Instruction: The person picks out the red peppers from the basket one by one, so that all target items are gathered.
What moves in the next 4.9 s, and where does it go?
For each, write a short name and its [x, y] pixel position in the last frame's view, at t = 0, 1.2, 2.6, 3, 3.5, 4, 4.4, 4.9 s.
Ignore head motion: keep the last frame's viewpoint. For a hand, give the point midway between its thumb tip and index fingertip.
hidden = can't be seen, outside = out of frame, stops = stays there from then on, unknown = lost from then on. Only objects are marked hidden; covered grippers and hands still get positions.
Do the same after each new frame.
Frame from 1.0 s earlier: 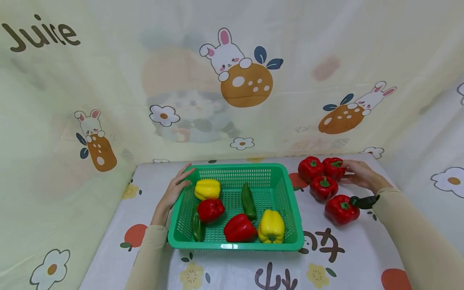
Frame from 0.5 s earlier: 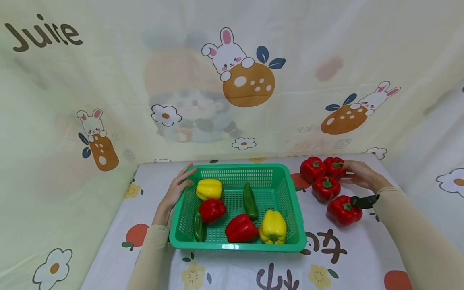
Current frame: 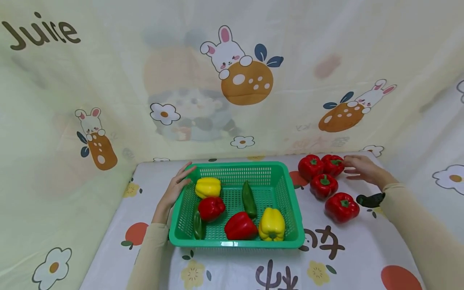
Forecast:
large red bell pepper: [241, 227] [241, 227] [239, 226] [237, 226] [237, 222] [241, 215] [240, 212] [249, 211]
right hand: [348, 157] [287, 169] [248, 221] [243, 223] [243, 219] [246, 213] [247, 204] [249, 206]

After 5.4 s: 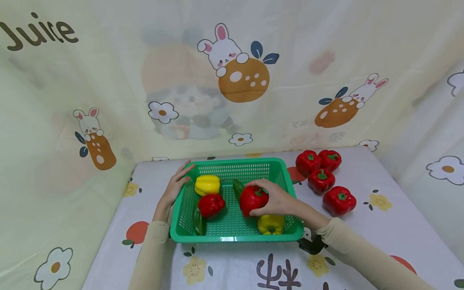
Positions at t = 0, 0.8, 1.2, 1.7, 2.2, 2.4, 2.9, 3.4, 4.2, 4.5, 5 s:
large red bell pepper: [254, 201] [280, 184] [297, 171] [323, 160] [347, 159] [350, 161] [350, 168] [346, 172] stops
right hand: [255, 197] [280, 181] [296, 168] [324, 156] [346, 157] [348, 159] [348, 166] [348, 171] [350, 173] [355, 171] [349, 161]

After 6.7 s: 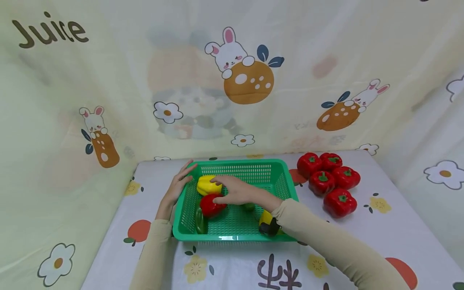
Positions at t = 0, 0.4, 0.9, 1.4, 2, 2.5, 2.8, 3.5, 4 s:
red bell pepper: [212, 205] [212, 205] [215, 203] [224, 216] [226, 215] [233, 207] [237, 202] [254, 193] [281, 183]
right hand: [220, 189] [212, 193] [218, 195] [221, 204] [223, 203] [233, 200] [239, 196] [260, 188] [288, 178]

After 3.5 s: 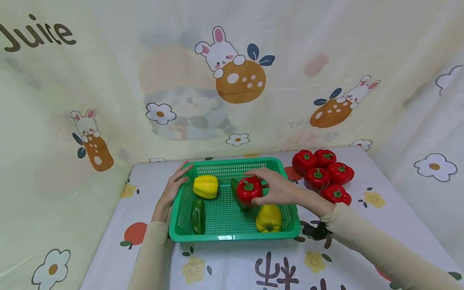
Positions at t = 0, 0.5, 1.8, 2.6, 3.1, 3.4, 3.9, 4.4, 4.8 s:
red bell pepper: [249, 192] [276, 181] [362, 180] [365, 189] [361, 191] [359, 191] stops
right hand: [255, 186] [282, 176] [367, 175] [371, 184] [365, 186] [363, 187] stops

